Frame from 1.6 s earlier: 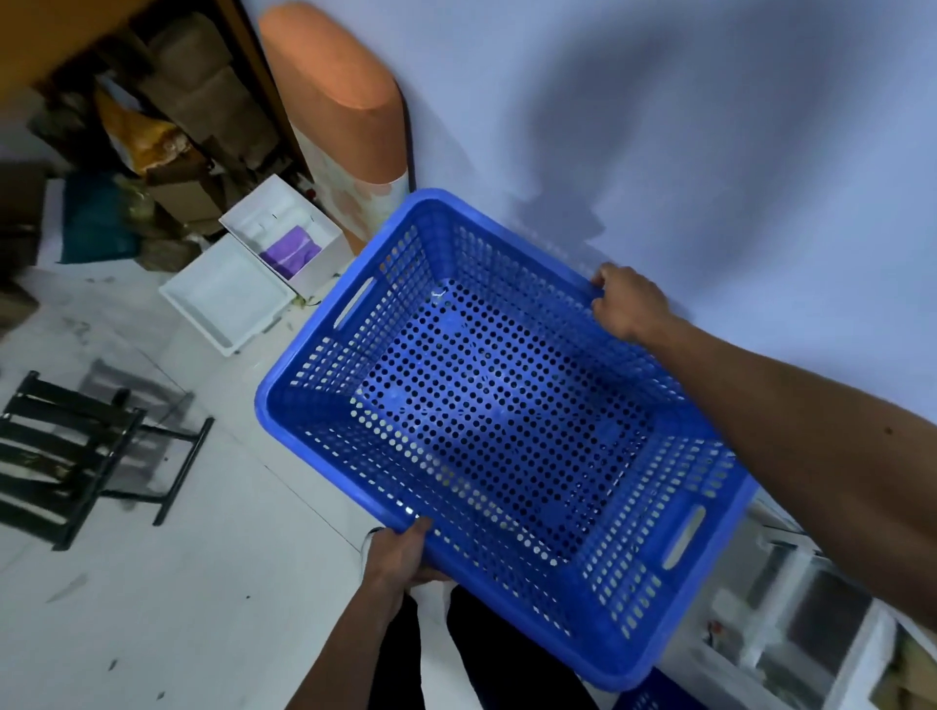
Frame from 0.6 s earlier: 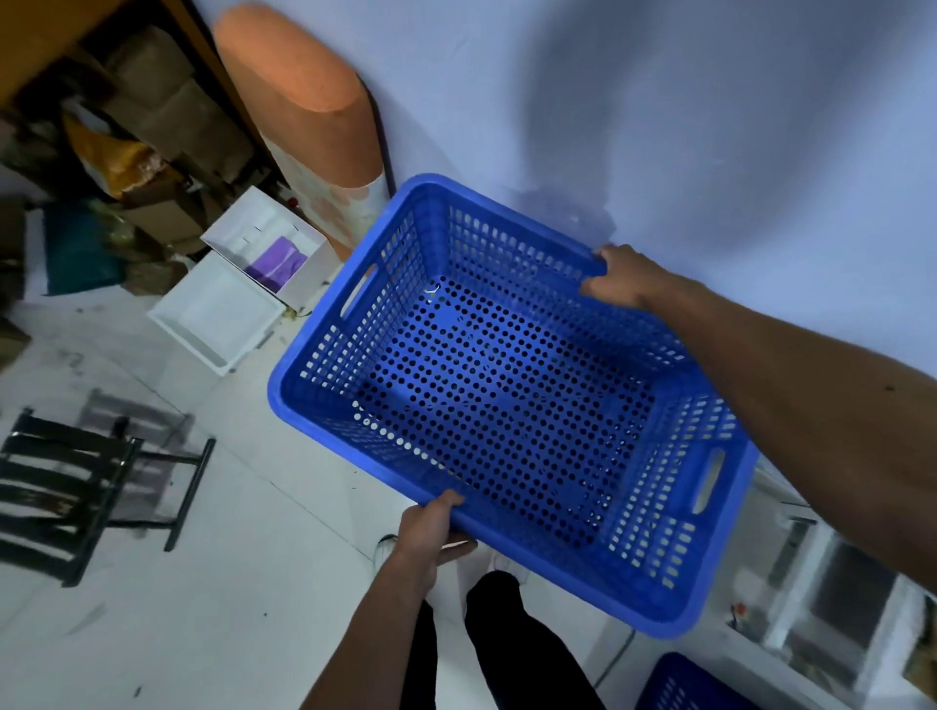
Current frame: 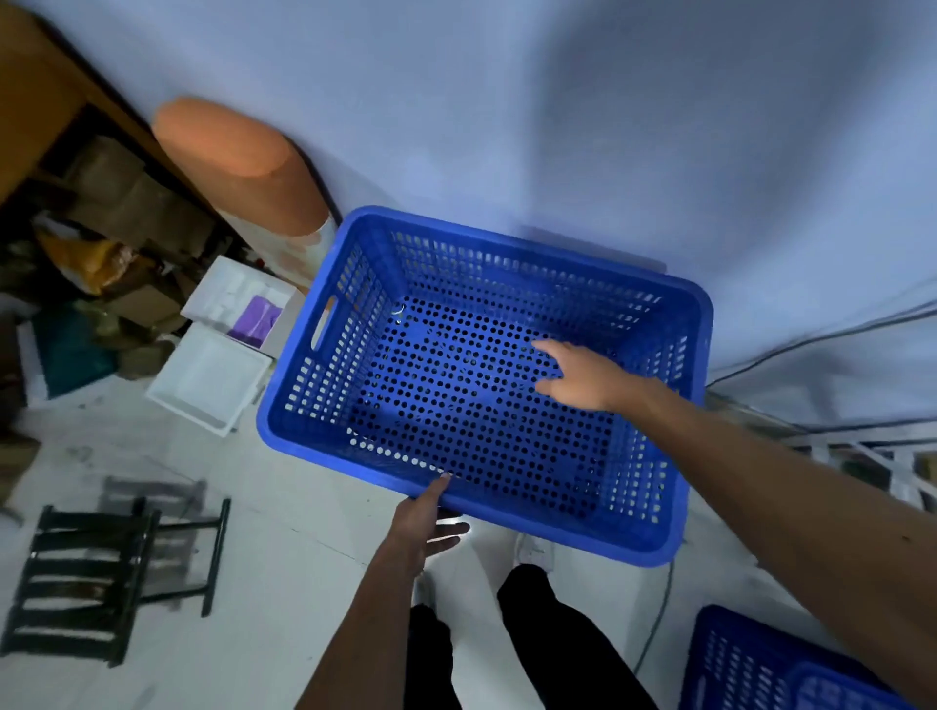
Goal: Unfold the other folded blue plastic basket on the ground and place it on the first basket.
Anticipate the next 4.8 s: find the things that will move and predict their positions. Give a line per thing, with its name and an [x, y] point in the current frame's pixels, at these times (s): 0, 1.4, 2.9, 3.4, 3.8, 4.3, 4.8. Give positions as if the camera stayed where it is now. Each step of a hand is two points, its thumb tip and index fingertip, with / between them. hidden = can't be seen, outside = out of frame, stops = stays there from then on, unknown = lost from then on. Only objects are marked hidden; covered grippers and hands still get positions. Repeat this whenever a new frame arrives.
blue perforated plastic basket: [483, 384] [512, 360] [486, 350] [490, 352] [492, 355] [514, 352] [527, 358]
left hand: [451, 477]/[454, 500] [378, 444]/[380, 440] [380, 440]/[379, 435] [381, 439]/[386, 439] [384, 442]/[388, 442] [385, 450]/[417, 415] [407, 456]/[439, 440]
right hand: [537, 384]/[532, 342] [497, 502]/[536, 511] [492, 498]/[526, 487] [500, 496]/[530, 493] [503, 495]/[530, 497] [501, 488]/[533, 490] [498, 488]/[535, 494]

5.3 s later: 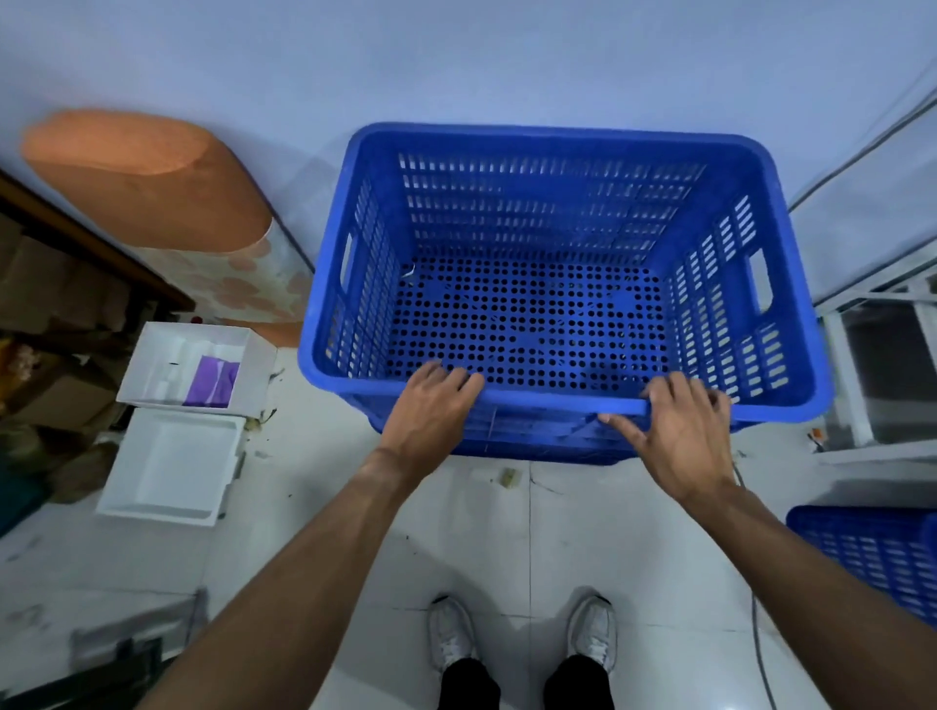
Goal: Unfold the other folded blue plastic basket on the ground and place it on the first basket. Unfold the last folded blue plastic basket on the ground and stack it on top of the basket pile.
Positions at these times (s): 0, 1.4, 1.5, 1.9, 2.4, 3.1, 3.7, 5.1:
blue perforated plastic basket: [553, 290] [520, 291] [520, 291] [520, 291] [520, 291] [520, 291] [520, 291] hidden
blue perforated plastic basket: [878, 556] [878, 556] [878, 556] [878, 556] [878, 556] [878, 556] [878, 556] [913, 558]
left hand: [447, 406]/[468, 395] [587, 601]/[523, 504] [618, 615]/[541, 525] outside/[695, 627] outside unknown
right hand: [609, 415]/[654, 412] [732, 574]/[747, 490] [753, 619]/[765, 533] outside outside unknown

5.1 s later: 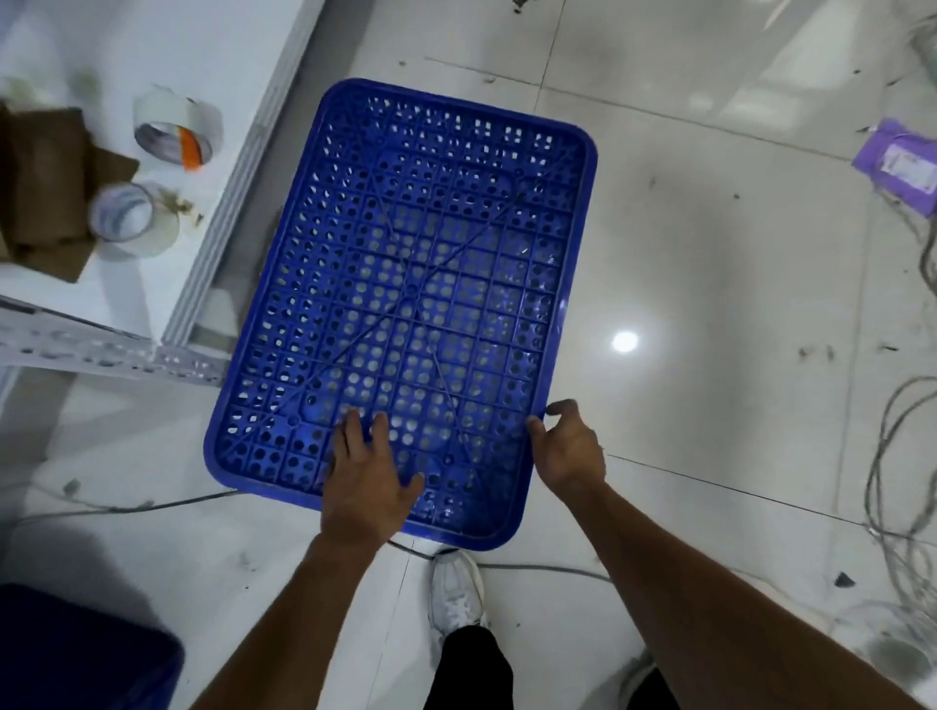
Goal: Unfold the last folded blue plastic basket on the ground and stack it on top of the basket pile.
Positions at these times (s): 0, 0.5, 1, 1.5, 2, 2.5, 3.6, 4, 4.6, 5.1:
blue perforated plastic basket: [406, 310] [461, 322] [615, 366] [657, 375] [664, 376] [635, 374] [557, 359] [703, 392] [809, 404] [813, 407]
left hand: [422, 467]/[375, 408] [498, 487]/[447, 421] [660, 530]/[622, 471] [753, 508]/[753, 444] [845, 464]/[829, 430] [750, 398]/[704, 418] [453, 331]/[429, 364] [638, 356]/[606, 388] [766, 385]/[717, 400] [786, 444]/[773, 369]
right hand: [531, 412]/[548, 412] [601, 408]/[613, 412] [783, 460]/[784, 462] [819, 471]/[820, 457] [832, 466]/[845, 460] [704, 461]/[726, 420] [720, 415]/[687, 439] [927, 440]/[874, 473] outside outside

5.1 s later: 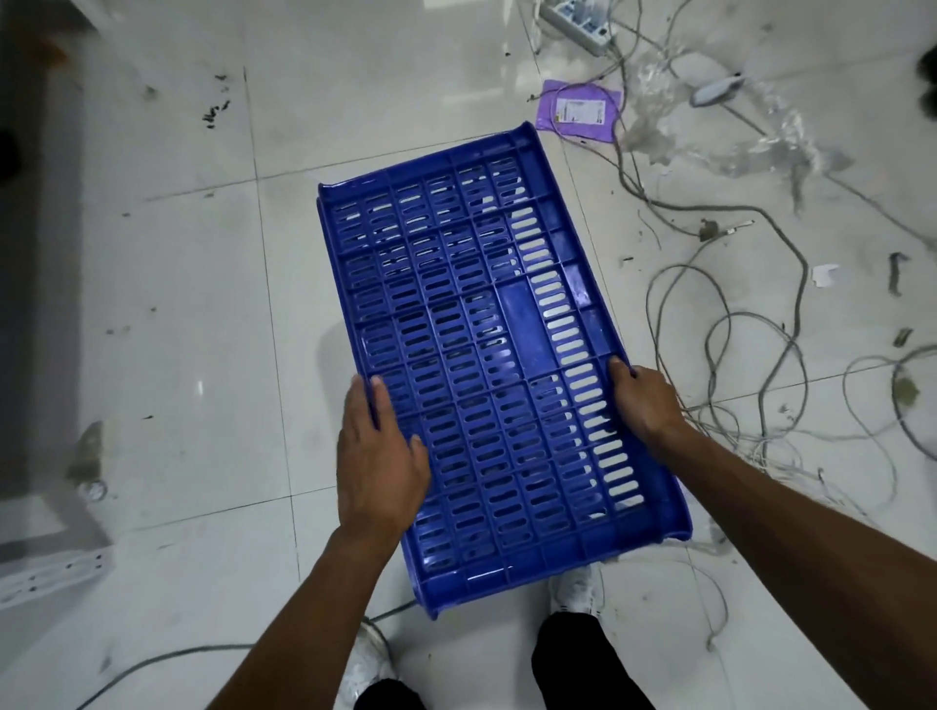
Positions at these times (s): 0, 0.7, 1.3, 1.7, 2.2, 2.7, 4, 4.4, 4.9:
blue perforated plastic basket: [490, 369] [379, 402] [306, 433] [282, 442] [294, 449] [301, 446] hidden hidden hidden
left hand: [415, 432]/[374, 380] [472, 419]/[460, 418] [230, 459]/[194, 456] [161, 504]/[129, 509] [175, 503]/[171, 524] [162, 485]/[156, 496] unknown
right hand: [616, 355]/[608, 387] [482, 407]/[489, 420] [294, 530]/[283, 493] [393, 464]/[398, 446] [409, 397]/[433, 386] [409, 377]/[423, 360] unknown

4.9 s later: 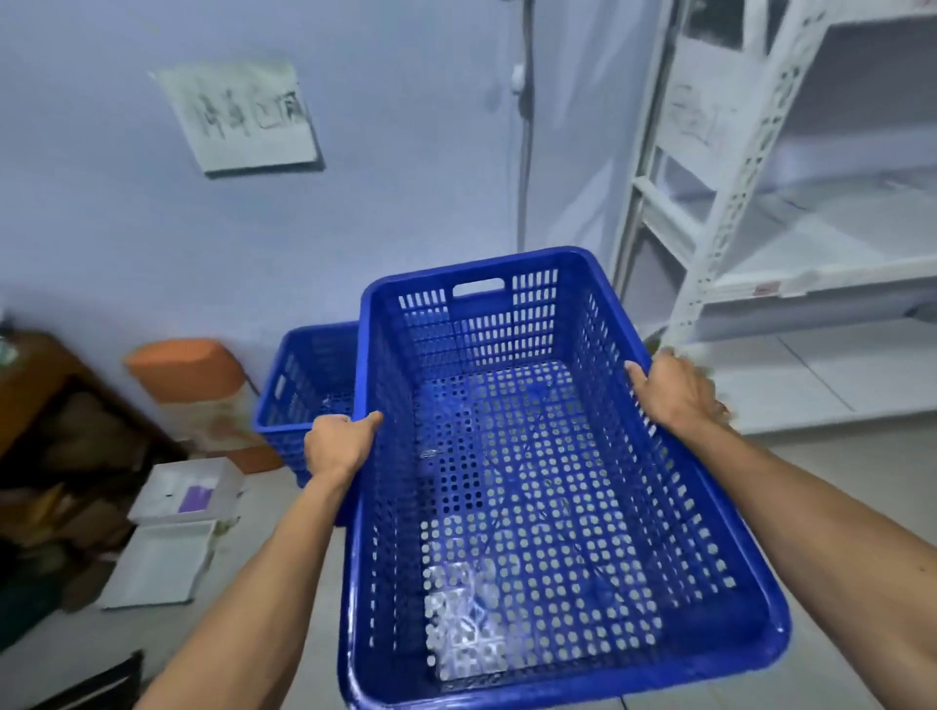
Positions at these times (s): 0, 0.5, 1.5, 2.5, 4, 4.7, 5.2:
blue perforated plastic basket: [534, 490] [435, 432] [370, 370] [382, 361] [344, 328] [351, 325] [364, 322]
left hand: [380, 415]/[358, 442] [236, 391]/[229, 427] [265, 365]/[277, 384] [266, 344]/[259, 362] [268, 339]/[280, 335] [283, 364]/[282, 347] [284, 341]/[286, 333]
right hand: [633, 364]/[658, 378] [467, 287]/[493, 295] [355, 245]/[350, 238] [328, 283]/[339, 277] [389, 324]/[389, 315] [419, 331]/[411, 318] [413, 320]/[418, 312]

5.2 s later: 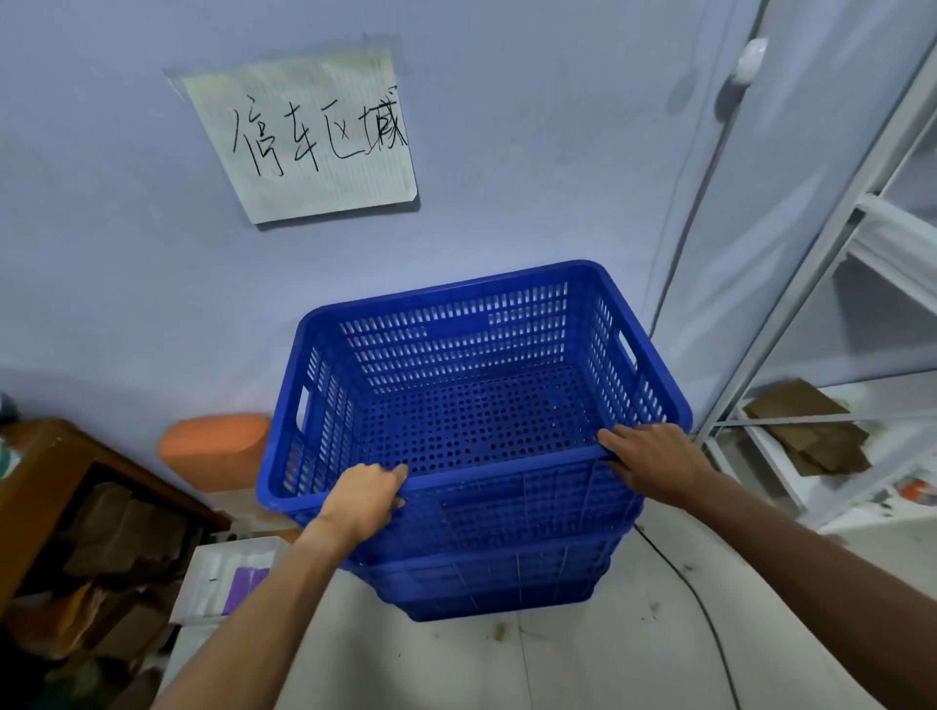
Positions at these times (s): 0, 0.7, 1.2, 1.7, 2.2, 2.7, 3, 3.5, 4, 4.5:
left hand: [401, 489]/[399, 473] [389, 494]/[382, 479] [380, 515]/[386, 491] [371, 502]/[387, 475] [401, 515]/[392, 473] [440, 604]/[416, 518] [419, 618]/[388, 541] outside outside outside
right hand: [600, 458]/[600, 438] [596, 474]/[602, 458] [516, 504]/[537, 476] [510, 480]/[530, 460] [504, 475]/[522, 454] [514, 476]/[525, 446] [544, 513]/[547, 455] outside outside outside

